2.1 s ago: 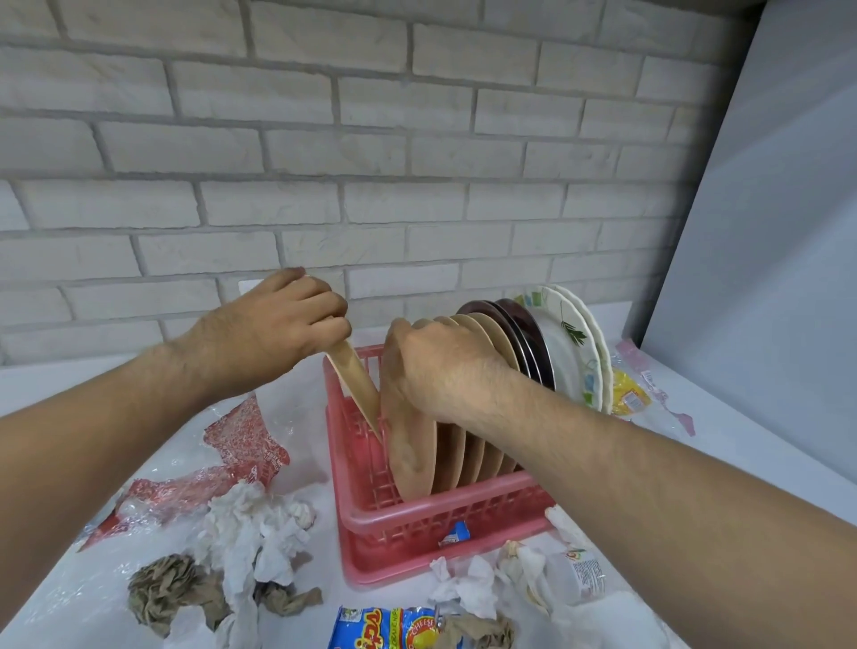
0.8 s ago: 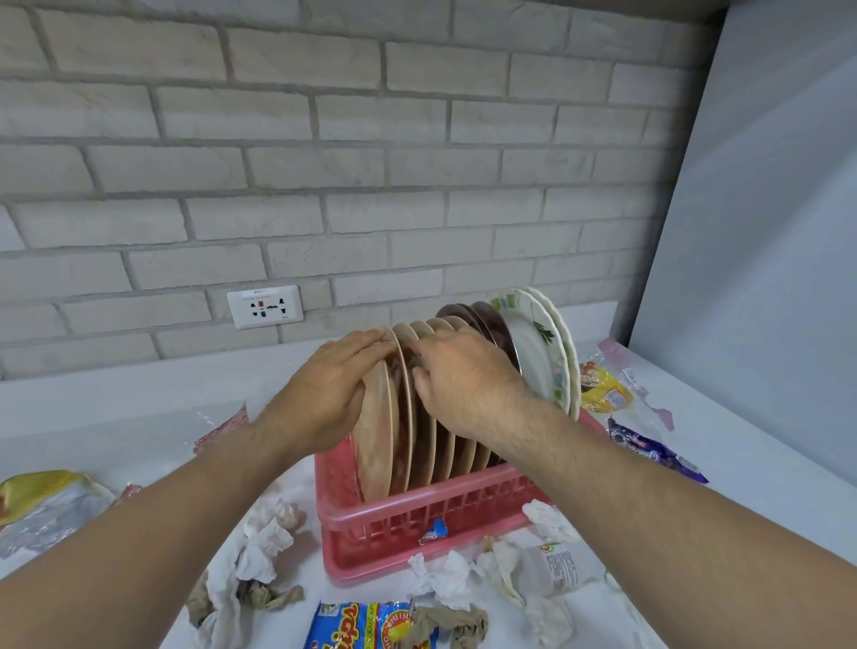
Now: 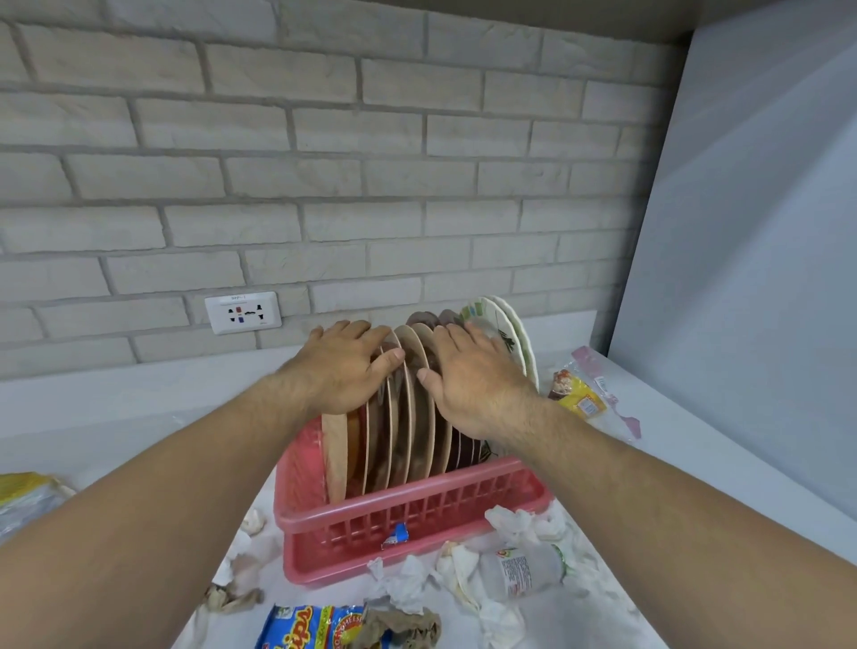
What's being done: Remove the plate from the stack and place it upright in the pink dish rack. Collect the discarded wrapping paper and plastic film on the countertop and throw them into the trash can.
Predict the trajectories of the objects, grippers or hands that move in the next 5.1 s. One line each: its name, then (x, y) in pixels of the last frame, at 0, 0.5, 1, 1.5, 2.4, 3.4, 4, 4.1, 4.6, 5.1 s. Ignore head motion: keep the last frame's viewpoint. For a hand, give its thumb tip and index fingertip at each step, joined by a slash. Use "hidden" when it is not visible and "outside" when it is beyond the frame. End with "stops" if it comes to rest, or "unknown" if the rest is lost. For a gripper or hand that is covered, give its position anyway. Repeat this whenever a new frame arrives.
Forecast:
clear plastic wrapper with pink edge: (605, 393) (605, 393) (605, 393) (605, 393) (607, 373) (616, 334) (569, 353) (565, 353) hidden hidden
yellow snack wrapper: (577, 395) (577, 395) (577, 395) (577, 395) (577, 395) (601, 385) (612, 407) (618, 411) (636, 418) (641, 422)
small clear plastic film: hidden hidden hidden hidden hidden hidden (589, 366) (589, 366) (599, 367) (609, 369)
left hand: (400, 349)/(389, 327) (412, 342)/(398, 316) (455, 338)/(440, 314) (500, 399)/(496, 390) (649, 403)/(598, 379) (634, 346)/(588, 324) (554, 352)/(571, 348) (548, 353)/(569, 354) (584, 375)/(555, 354) (585, 338)/(582, 342)
right hand: (423, 366)/(438, 326) (436, 374)/(444, 322) (468, 383)/(467, 331) (552, 418)/(540, 393) (691, 421)/(672, 413) (593, 391)/(591, 361) (618, 415)/(607, 396) (624, 418)/(619, 414) (638, 426)/(618, 415) (622, 430)/(618, 425)

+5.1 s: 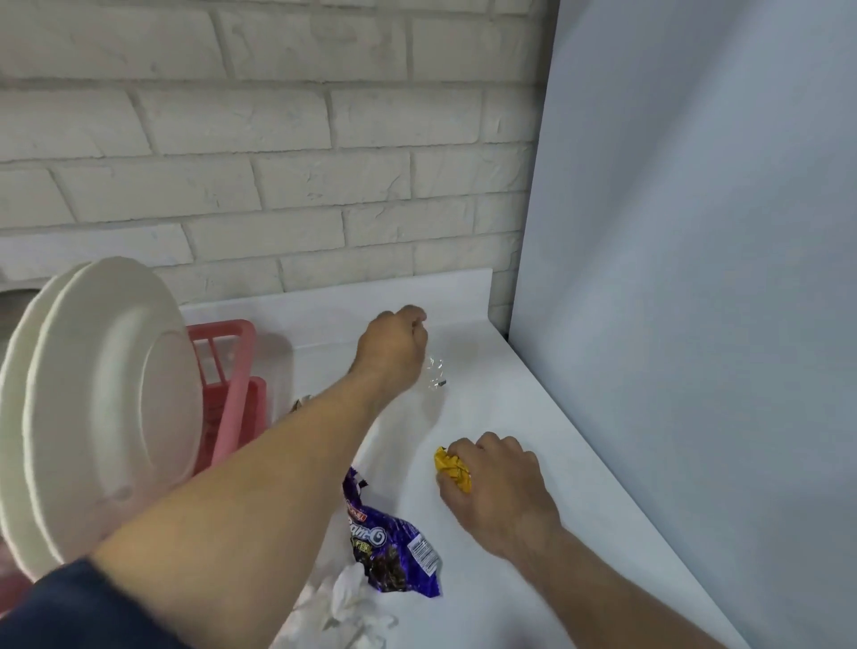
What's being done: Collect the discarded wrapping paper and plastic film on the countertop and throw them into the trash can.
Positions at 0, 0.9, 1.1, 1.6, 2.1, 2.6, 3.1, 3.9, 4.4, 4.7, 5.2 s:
yellow snack wrapper: (453, 467) outside hidden hidden outside outside outside stops
small clear plastic film: (437, 371) hidden hidden hidden outside outside outside hidden hidden hidden hidden
purple snack wrapper: (391, 547) (391, 547) (391, 547) (391, 547) (391, 547) (391, 547) (391, 547) (391, 547) (391, 547) (391, 547) (421, 495)
left hand: (413, 320)/(417, 325) outside unknown
right hand: (438, 470)/(450, 454) outside unknown

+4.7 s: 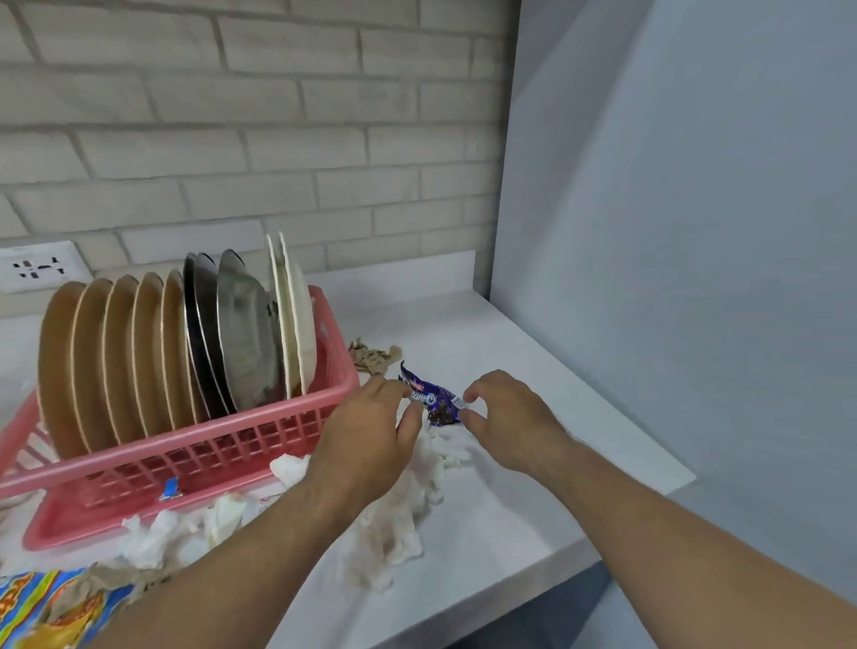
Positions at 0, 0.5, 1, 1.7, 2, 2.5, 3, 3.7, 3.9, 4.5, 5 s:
purple snack wrapper: (433, 397) (456, 371) (510, 347) (491, 368) (467, 445) (486, 442) outside outside outside outside outside
crumpled brown paper: (374, 356) (374, 356) (425, 349) (422, 321) (385, 356) (305, 444) outside outside outside outside outside
small white tissue scrap: (453, 452) (453, 452) (453, 452) (453, 452) (448, 450) (481, 437) (539, 549) outside outside outside outside
left hand: (418, 397)/(412, 385) (405, 349)/(406, 339) (409, 360)/(414, 351) (421, 321)/(431, 322) (409, 349)/(405, 350) (358, 412)/(339, 446) (424, 581)/(431, 583) outside outside outside outside
right hand: (461, 404)/(463, 394) (477, 377)/(473, 386) (529, 364)/(517, 366) (470, 372)/(467, 375) (446, 456)/(453, 453) (502, 435)/(468, 418) (488, 528)/(523, 563) outside outside outside outside

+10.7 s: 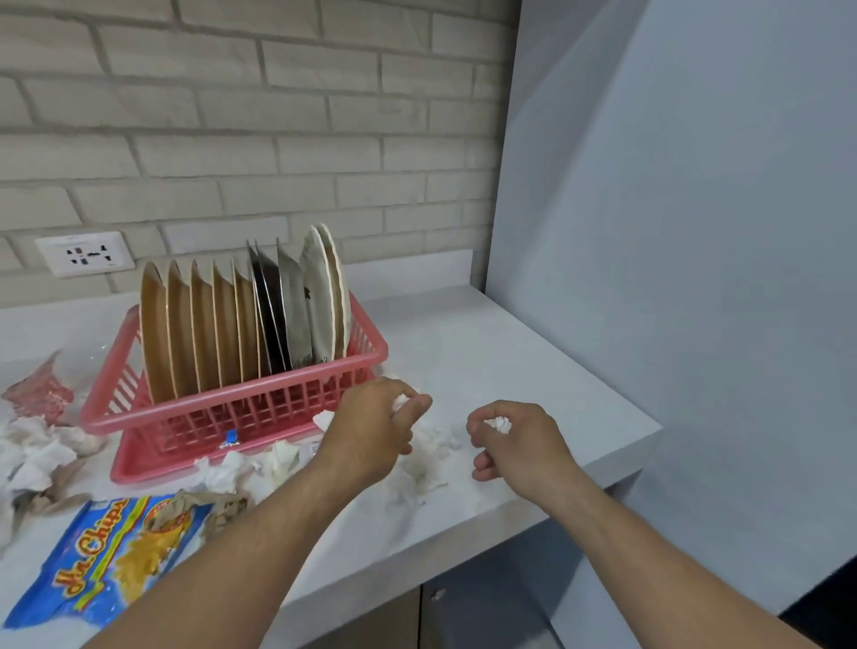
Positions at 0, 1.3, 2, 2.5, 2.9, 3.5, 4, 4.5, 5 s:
crumpled white tissue: (497, 426) outside outside stops
crumpled white tissue: (400, 403) outside stops
white tissue wad: hidden hidden hidden (428, 439) (428, 439) (428, 439) (428, 439) (482, 375) (519, 408)
white tissue wad: hidden hidden hidden (397, 393) (397, 393) (397, 393) (397, 393) (397, 393) (433, 375)
left hand: (425, 391)/(422, 405) outside outside outside (491, 587)/(473, 574) (388, 443)/(384, 428) (369, 407)/(369, 396) (404, 388)/(403, 380) (422, 373)/(420, 374)
right hand: (475, 424)/(466, 427) outside outside outside (509, 571)/(502, 541) (448, 439)/(449, 435) (433, 407)/(440, 420) (504, 346)/(475, 351) (532, 384)/(524, 383)

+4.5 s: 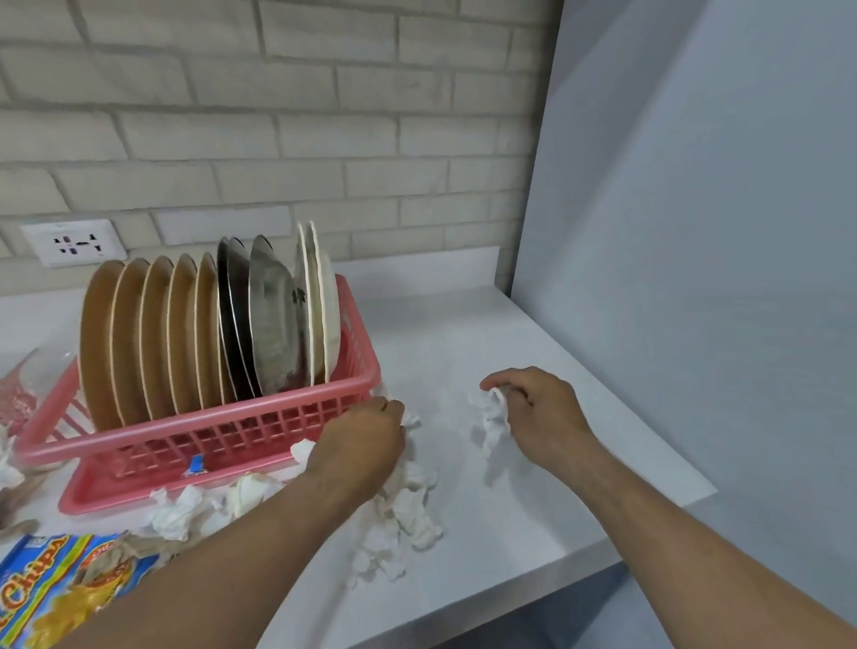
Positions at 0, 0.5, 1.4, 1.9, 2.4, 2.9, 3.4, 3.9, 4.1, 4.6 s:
white tissue wad: (491, 415) (535, 456) (454, 460) (495, 430) (529, 421) (481, 440) (462, 475) (572, 587) outside outside
white tissue wad: (406, 420) (436, 403) (390, 367) (389, 373) (387, 381) (385, 388) (357, 454) (438, 588) outside hidden
left hand: (396, 424)/(397, 413) (422, 401)/(421, 402) (370, 370)/(392, 372) (387, 417)/(397, 401) (417, 410)/(405, 401) (376, 361)/(388, 360) (346, 423)/(367, 416) (445, 593)/(463, 588) outside outside
right hand: (520, 384)/(483, 388) (553, 430)/(543, 430) (461, 451)/(476, 468) (511, 418)/(497, 417) (507, 420)/(538, 433) (469, 409)/(449, 402) (460, 472)/(443, 471) (552, 635)/(550, 619) outside outside

